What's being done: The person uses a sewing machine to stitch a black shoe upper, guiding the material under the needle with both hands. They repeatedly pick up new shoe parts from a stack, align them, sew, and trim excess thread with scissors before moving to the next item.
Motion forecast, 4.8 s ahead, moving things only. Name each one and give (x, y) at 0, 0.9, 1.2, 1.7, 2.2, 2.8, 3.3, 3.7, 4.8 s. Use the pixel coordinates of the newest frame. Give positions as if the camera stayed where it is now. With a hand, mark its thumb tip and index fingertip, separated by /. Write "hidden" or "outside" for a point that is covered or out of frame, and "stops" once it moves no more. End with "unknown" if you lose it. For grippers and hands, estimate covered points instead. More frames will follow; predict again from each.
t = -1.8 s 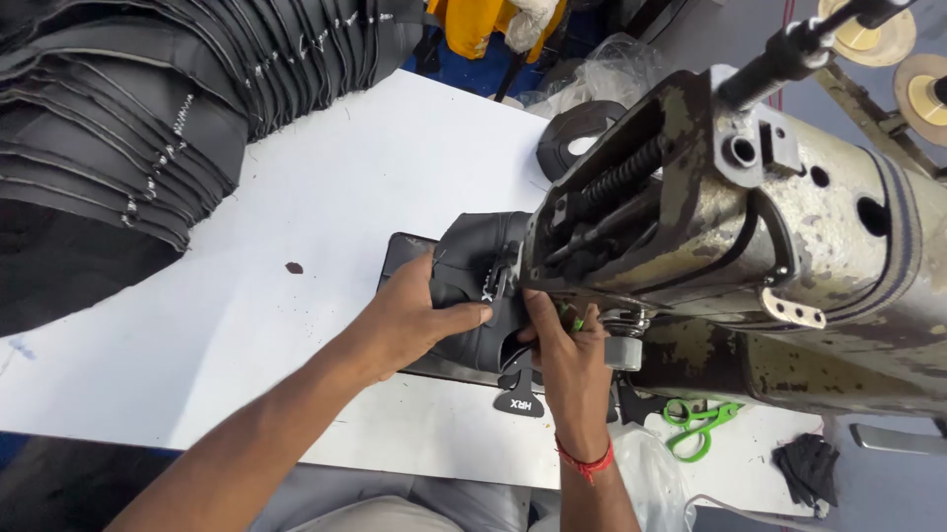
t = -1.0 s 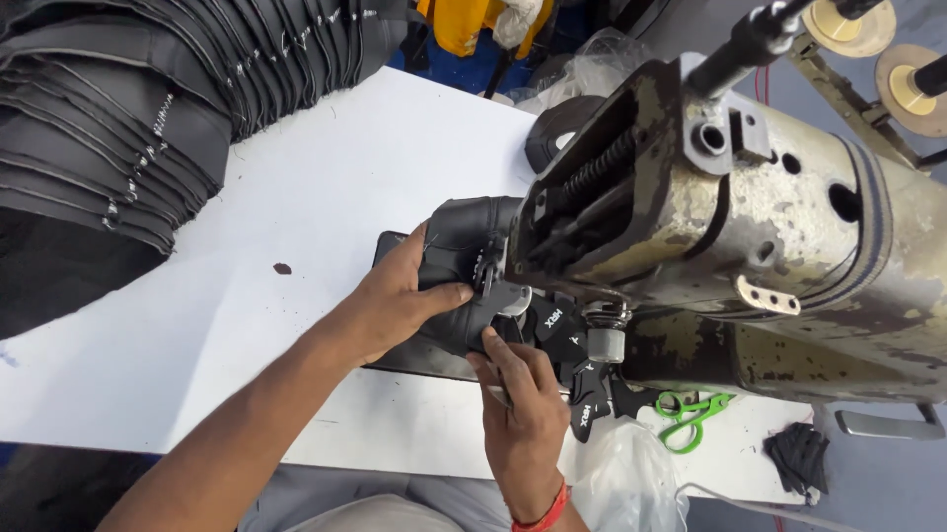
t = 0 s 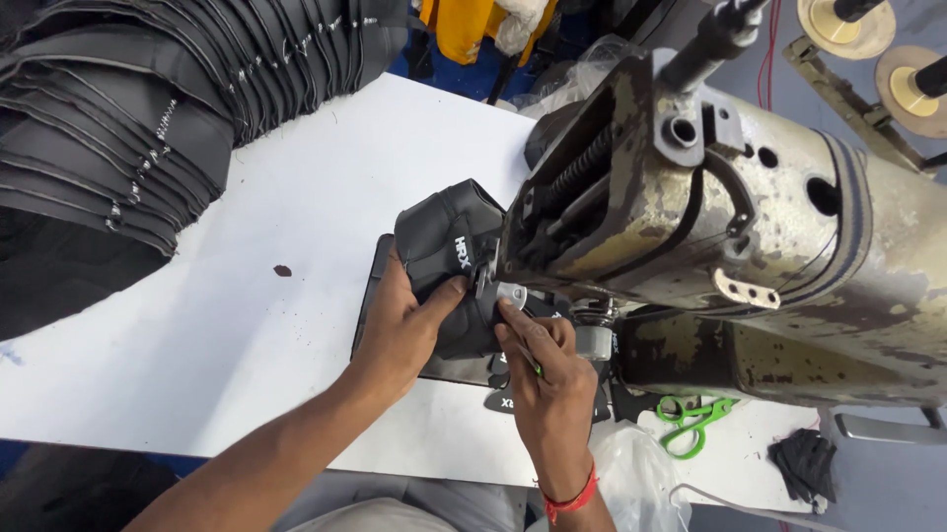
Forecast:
black shoe upper: (450, 266) (452, 270) (440, 283) (445, 297) (443, 305) (458, 303) (464, 282) (464, 267) (473, 228)
small green thread snips: (531, 364) (505, 373) (507, 370) (509, 370) (498, 384) (523, 338) (526, 324) (518, 336) hidden
left hand: (464, 282)/(441, 231) (469, 241)/(445, 225) (464, 245)/(458, 245) (470, 253)/(439, 275) (455, 291)/(473, 258) (455, 282)/(459, 251) (457, 252)/(457, 207) (474, 231)/(492, 197) (495, 231)/(486, 182)
right hand: (501, 333)/(506, 299) (495, 348)/(496, 306) (512, 354)/(498, 297) (511, 348)/(496, 297) (501, 351)/(485, 309) (517, 316)/(503, 284) (528, 305)/(511, 274) (530, 306)/(521, 282) unknown

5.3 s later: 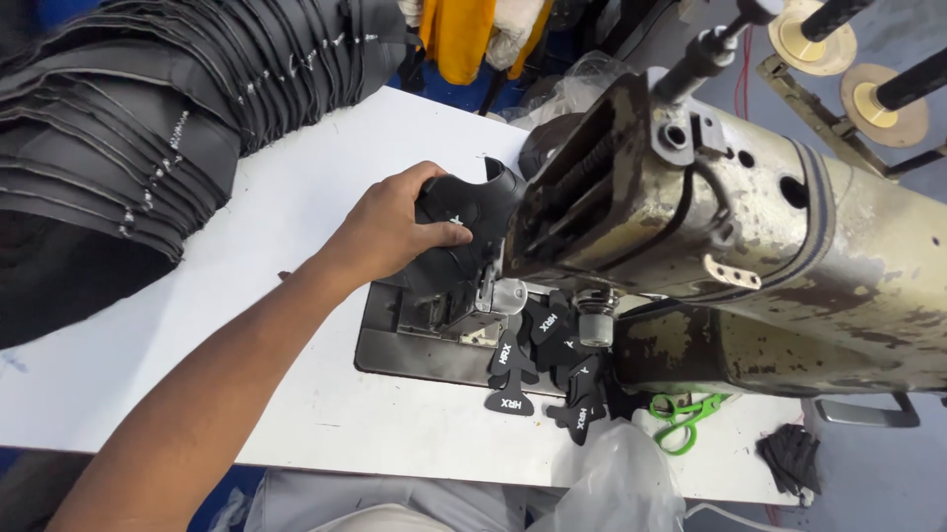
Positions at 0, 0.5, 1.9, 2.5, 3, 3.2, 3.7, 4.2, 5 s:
black shoe upper: (462, 233) (405, 294) (406, 239) stops
small green thread snips: hidden hidden (556, 399) (541, 352) (534, 394) (553, 328) (543, 349) (529, 374) (508, 415)
left hand: (471, 239)/(449, 189) (394, 319)/(372, 291) (432, 275)/(443, 244) (482, 249)/(492, 237) (460, 327)/(452, 302) (468, 347)/(458, 316) (488, 340)/(514, 324) (474, 280)/(476, 265) (440, 492)/(468, 456)

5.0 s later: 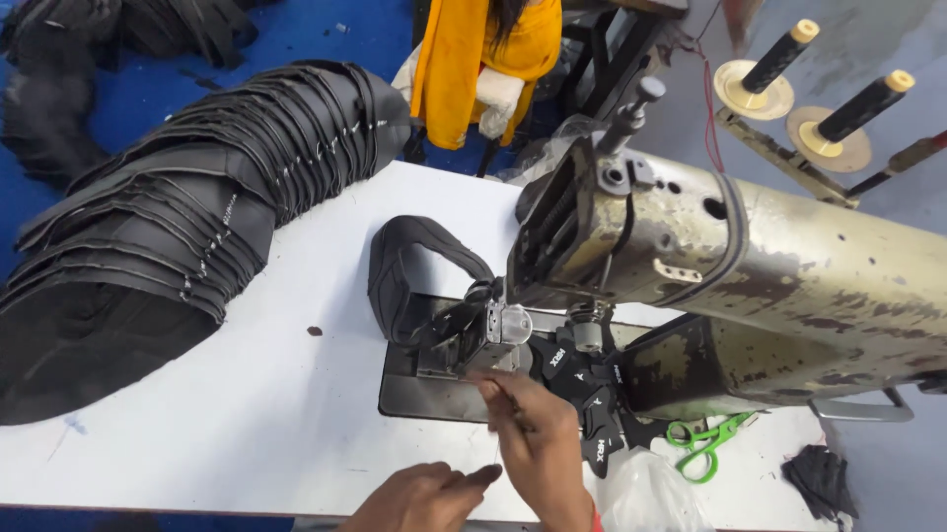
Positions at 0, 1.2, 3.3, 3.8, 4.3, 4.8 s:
green-handled scissors: (709, 440) (709, 440) hidden (719, 463) (713, 430) (704, 442)
small green thread snips: (521, 418) outside hidden (710, 486) (734, 464) (501, 493)
left hand: (463, 505)/(488, 470) (498, 477)/(503, 481) (541, 386)/(547, 384) (483, 407)/(489, 405) (465, 404)/(465, 398) (482, 310)/(484, 304)
right hand: (488, 389)/(478, 369) outside unknown

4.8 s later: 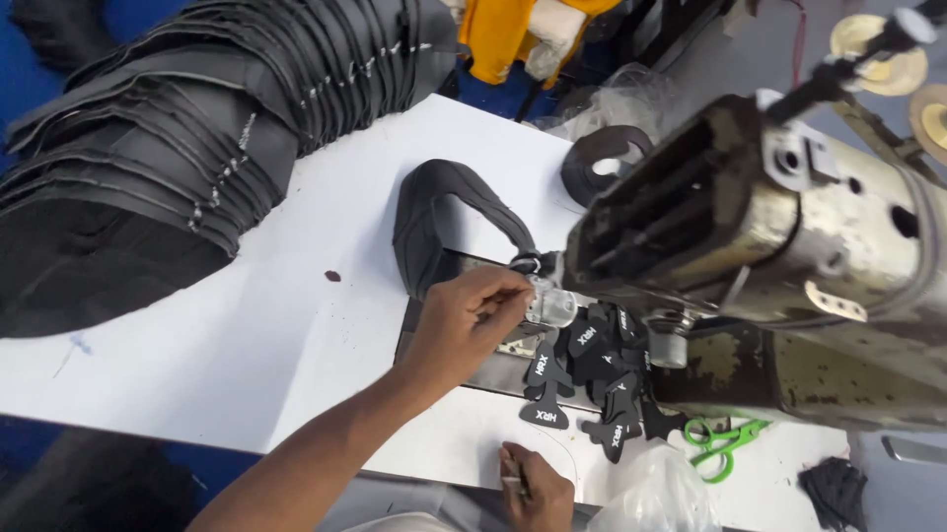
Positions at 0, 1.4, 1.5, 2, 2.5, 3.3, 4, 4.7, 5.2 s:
black shoe upper: (451, 229) (451, 229) (451, 229) (451, 229) (451, 229) (478, 257) (495, 278) stops
black shoe upper: (101, 266) (101, 266) (101, 266) (101, 266) (101, 266) (101, 266) (124, 281) (339, 367) (343, 353)
small green thread snips: (516, 479) (570, 437) (601, 397) (616, 385) (516, 486) (574, 382) (586, 398) (627, 446) (606, 455)
black HRX logo patch: (543, 366) (543, 366) (543, 366) (543, 366) (543, 366) (548, 371) (565, 383) (576, 415) (567, 406)
left hand: (526, 300)/(527, 292) (527, 303)/(529, 271) (527, 300)/(523, 263) (531, 305)/(525, 261) (500, 306)/(517, 278) (461, 312)/(474, 290) (66, 343)/(4, 328) (349, 432)/(322, 359) (381, 477)/(372, 430)
right hand: (506, 457)/(513, 446) (549, 404)/(552, 402) (570, 359)/(576, 354) (617, 343)/(624, 319) (485, 491)/(490, 492) (560, 382)/(569, 367) (573, 390)/(580, 374) (598, 433)/(602, 406) (589, 434)/(583, 431)

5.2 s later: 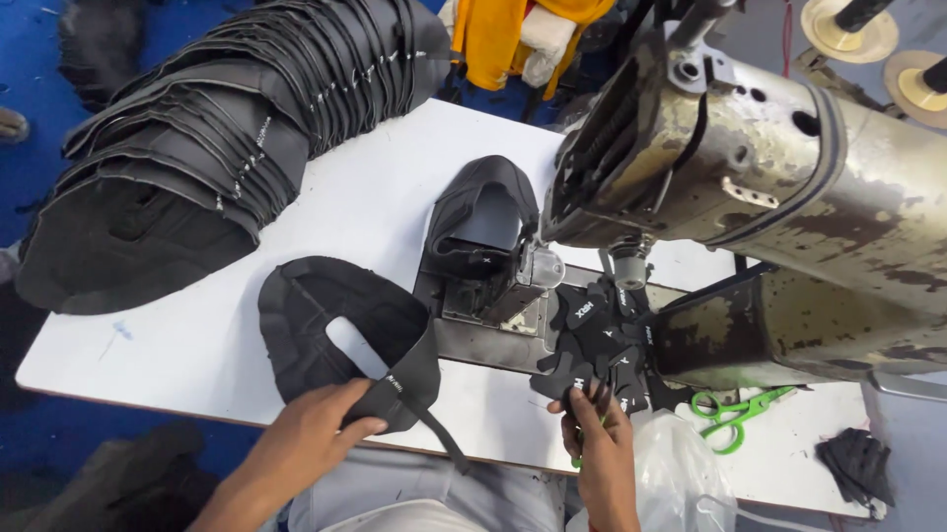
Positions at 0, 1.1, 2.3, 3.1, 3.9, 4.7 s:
black shoe upper: (349, 340) (522, 418) (521, 403) (507, 405) (502, 407) (496, 372)
small green thread snips: (595, 414) (652, 424) (589, 465) (617, 402) (584, 391) (572, 347)
black HRX logo patch: (562, 383) (575, 427) (522, 442) (509, 425) (506, 422) (497, 379)
left hand: (381, 427)/(373, 390) (520, 436)/(513, 393) (522, 417)/(513, 391) (517, 395)/(505, 381) (508, 398)/(494, 382) (498, 347)/(487, 342)
right hand: (578, 395)/(573, 394) (597, 419)/(606, 410) (538, 437)/(546, 445) (581, 382)/(592, 351) (522, 419)/(553, 375) (524, 379)/(563, 336)

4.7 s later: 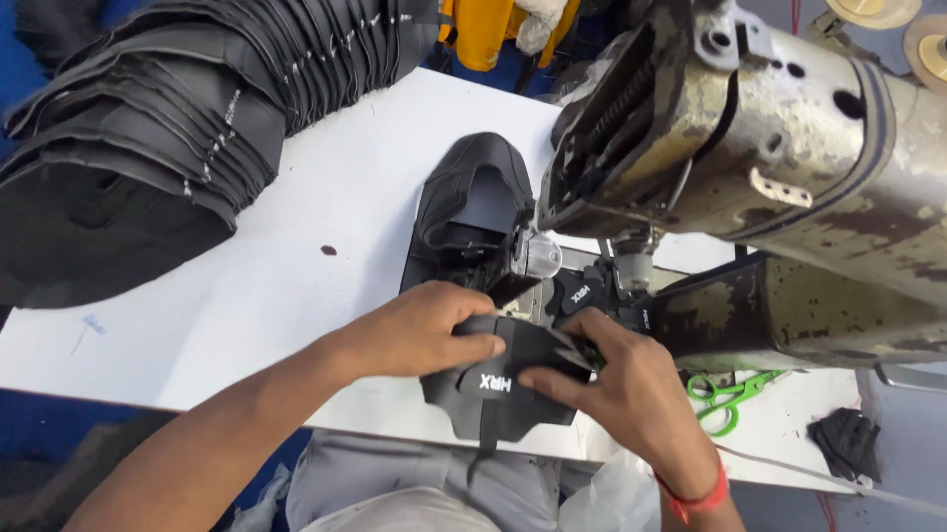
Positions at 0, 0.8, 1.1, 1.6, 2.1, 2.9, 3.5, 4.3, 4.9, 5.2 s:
black shoe upper: (496, 377) (500, 298) (501, 300) (505, 282) (503, 269) (498, 280) (512, 274) (500, 256) (493, 259) (491, 263)
small green thread snips: (577, 352) (588, 276) (589, 276) (582, 272) (576, 269) (577, 280) (577, 300) (583, 308) (589, 314) (584, 316)
black HRX logo patch: (496, 383) (501, 301) (501, 303) (505, 278) (503, 257) (499, 258) (507, 237) (490, 235) (495, 246) (495, 250)
left hand: (498, 354)/(486, 346) (504, 266)/(506, 272) (499, 273)/(505, 273) (500, 256)/(507, 259) (509, 223)/(512, 222) (503, 267)/(489, 225) (511, 245)/(509, 199) (499, 245)/(476, 212) (497, 271)/(469, 230) (501, 280)/(470, 232)
right hand: (526, 387)/(567, 338) (543, 309)/(540, 281) (530, 300)/(551, 268) (538, 280)/(546, 260) (535, 277)/(549, 246) (559, 305)/(532, 276) (551, 279)/(569, 279) (586, 261)/(585, 253) (560, 295)/(561, 279) (561, 303)/(561, 285)

